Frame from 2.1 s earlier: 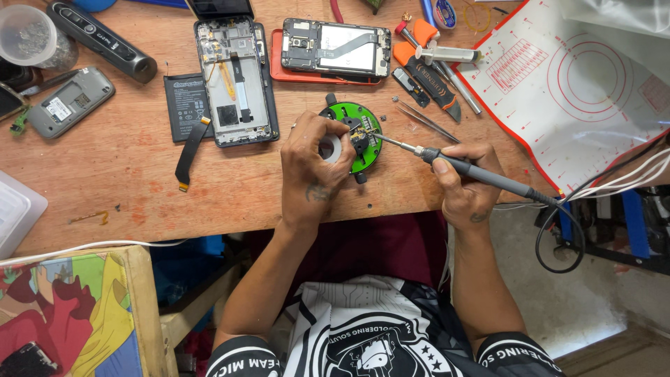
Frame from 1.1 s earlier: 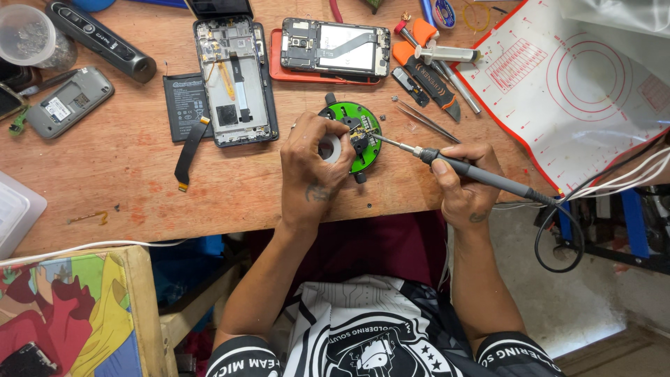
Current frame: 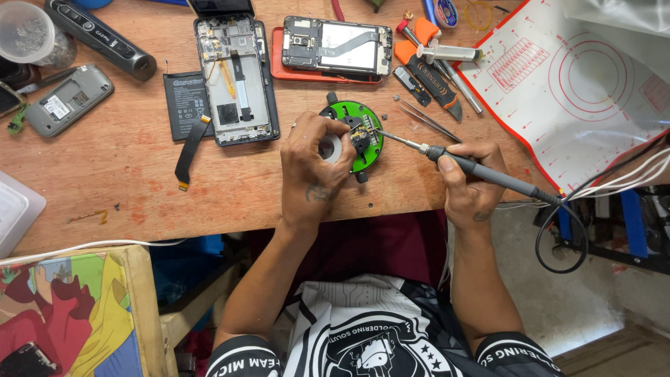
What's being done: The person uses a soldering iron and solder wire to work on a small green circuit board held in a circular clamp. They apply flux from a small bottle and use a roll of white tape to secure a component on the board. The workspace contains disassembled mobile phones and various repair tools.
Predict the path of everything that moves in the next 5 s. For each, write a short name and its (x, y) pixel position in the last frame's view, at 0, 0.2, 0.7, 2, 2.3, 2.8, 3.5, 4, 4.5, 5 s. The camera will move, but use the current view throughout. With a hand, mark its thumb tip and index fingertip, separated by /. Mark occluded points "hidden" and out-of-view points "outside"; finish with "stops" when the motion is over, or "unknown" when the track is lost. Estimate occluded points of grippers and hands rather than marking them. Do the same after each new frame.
gray soldering iron: (477, 170) (476, 169) (475, 170) (472, 170) (472, 170) (476, 170) (494, 170) (490, 177) (498, 182) (496, 173)
white ring-shaped spool: (330, 149) (330, 149) (329, 148) (330, 148) (331, 148) (325, 147) (268, 172) hidden hidden hidden
left hand: (349, 137)/(346, 132) (348, 136)/(346, 132) (348, 136)/(346, 132) (350, 137)/(347, 133) (349, 136)/(347, 133) (343, 137)/(339, 131) (300, 144)/(276, 133) unknown
right hand: (445, 157)/(457, 153) (444, 158)/(456, 152) (443, 158)/(455, 152) (441, 159)/(453, 152) (440, 160)/(452, 152) (444, 159)/(456, 152) (471, 160)/(483, 154) (475, 172)/(483, 164) (480, 176)/(489, 166) (481, 166)/(488, 157)

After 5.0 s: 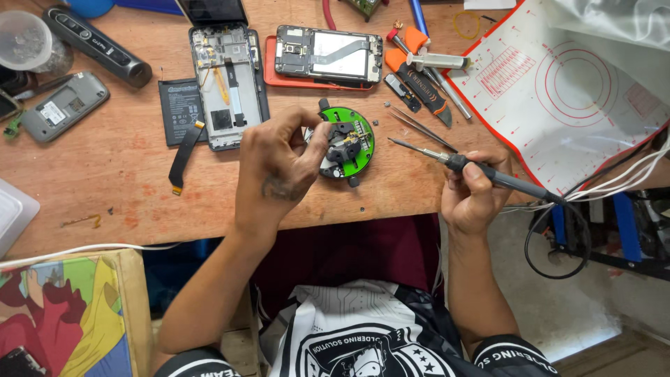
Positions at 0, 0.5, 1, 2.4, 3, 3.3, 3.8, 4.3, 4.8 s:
gray soldering iron: (486, 173) (579, 196) (480, 161) (470, 164) (467, 164) stops
left hand: (323, 121)/(318, 129) (314, 156)/(313, 155) (348, 161)/(344, 150) (352, 153)/(351, 148) stops
right hand: (471, 167)/(478, 158) (612, 204)/(596, 212) (458, 151)/(460, 146) (443, 153)/(449, 151) (438, 153)/(444, 151) stops

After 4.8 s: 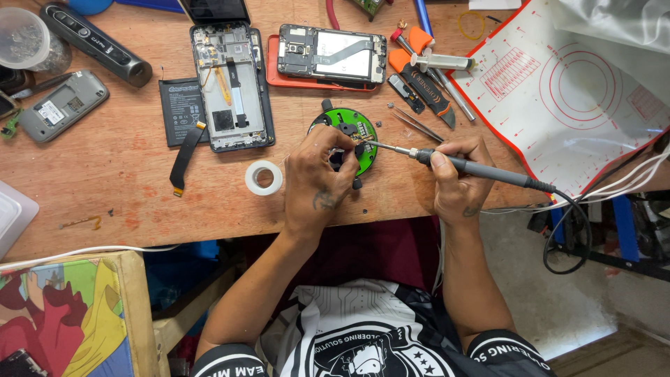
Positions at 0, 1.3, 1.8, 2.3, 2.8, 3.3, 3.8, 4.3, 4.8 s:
gray soldering iron: (468, 167) (468, 167) (469, 167) (468, 166) (482, 167) (485, 166) (492, 166) stops
blue desoldering wick spool: (336, 157) (336, 156) (336, 156) (335, 156) hidden hidden hidden (258, 136) (267, 135)
left hand: (353, 150)/(350, 148) (352, 150)/(349, 148) (352, 151)/(350, 147) (352, 150)/(350, 148) (348, 145)/(346, 142) (334, 133)/(333, 134) (275, 84)/(274, 80) (282, 116)/(272, 107) (259, 78)/(255, 79)
right hand: (438, 154)/(445, 153) (439, 154)/(446, 154) (439, 155)/(446, 153) (439, 154)/(445, 153) (460, 156)/(466, 152) (467, 154)/(473, 150) (475, 152)/(478, 149) stops

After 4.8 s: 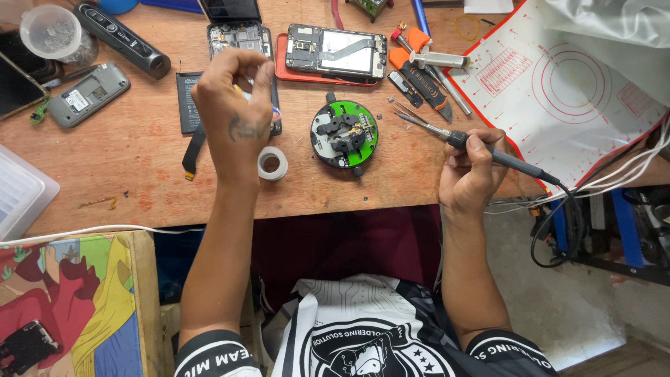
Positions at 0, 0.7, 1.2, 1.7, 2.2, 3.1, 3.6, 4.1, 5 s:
gray soldering iron: (491, 154) (505, 160) (508, 161) (508, 160) (507, 159) (502, 155) (499, 153) stops
blue desoldering wick spool: (274, 113) (284, 75) stops
tiny metal component: (379, 116) (379, 116) hidden hidden hidden (357, 124) (359, 126) hidden hidden
left hand: (268, 64)/(265, 65) (355, 75)/(345, 79) (379, 108)/(377, 105) (379, 81)/(373, 85) (373, 104)/(367, 102) (337, 127)/(356, 113) (350, 127)/(353, 122) (361, 123)/(361, 118) (369, 121)/(361, 119)
right hand: (475, 139)/(477, 137) (500, 143)/(495, 141) (504, 143)/(499, 141) (504, 143)/(500, 141) (503, 144)/(501, 142) (497, 140)/(491, 138) (490, 139)/(487, 137) stops

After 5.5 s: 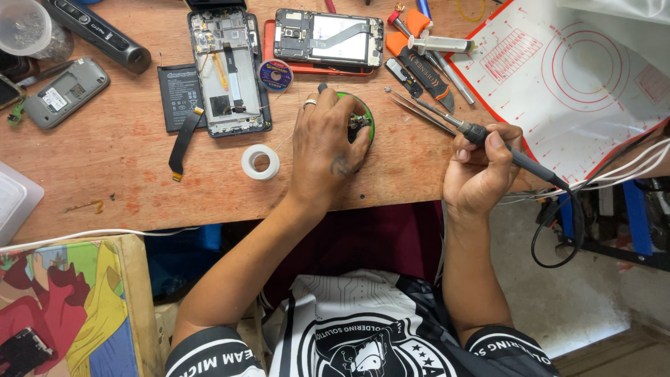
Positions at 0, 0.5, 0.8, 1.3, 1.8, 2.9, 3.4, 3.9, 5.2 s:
left hand: (366, 129)/(359, 117) (364, 127)/(359, 121) (363, 131)/(359, 123) (364, 137)/(359, 125) (364, 137)/(361, 127) (366, 127)/(360, 121) (365, 127)/(359, 121) (360, 139)/(357, 125) (255, 96)/(248, 102)

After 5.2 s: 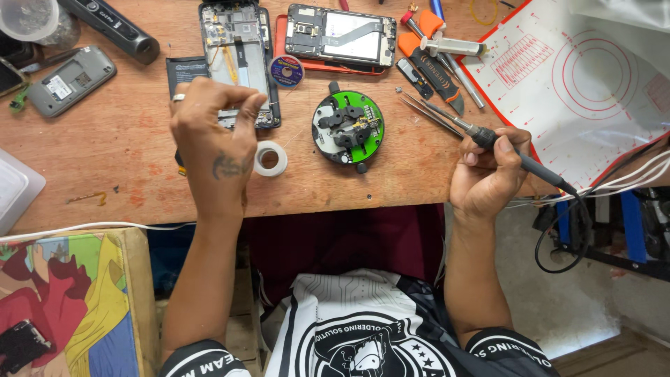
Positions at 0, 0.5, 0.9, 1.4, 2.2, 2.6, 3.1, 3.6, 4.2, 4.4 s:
gray soldering iron: (512, 155) (510, 155) (508, 154) (496, 151) (485, 152) stops
white ring-shaped spool: (269, 159) (272, 159) (277, 159) (350, 132) (357, 128) stops
left hand: (265, 91)/(257, 96) (298, 149)/(282, 135) (295, 142)/(291, 141) (366, 126)/(362, 121) (373, 128)/(364, 125) stops
right hand: (504, 141)/(500, 137) (505, 141)/(501, 135) (498, 142)/(498, 136) (481, 140)/(486, 133) (463, 140)/(468, 138) (458, 141)/(465, 138) stops

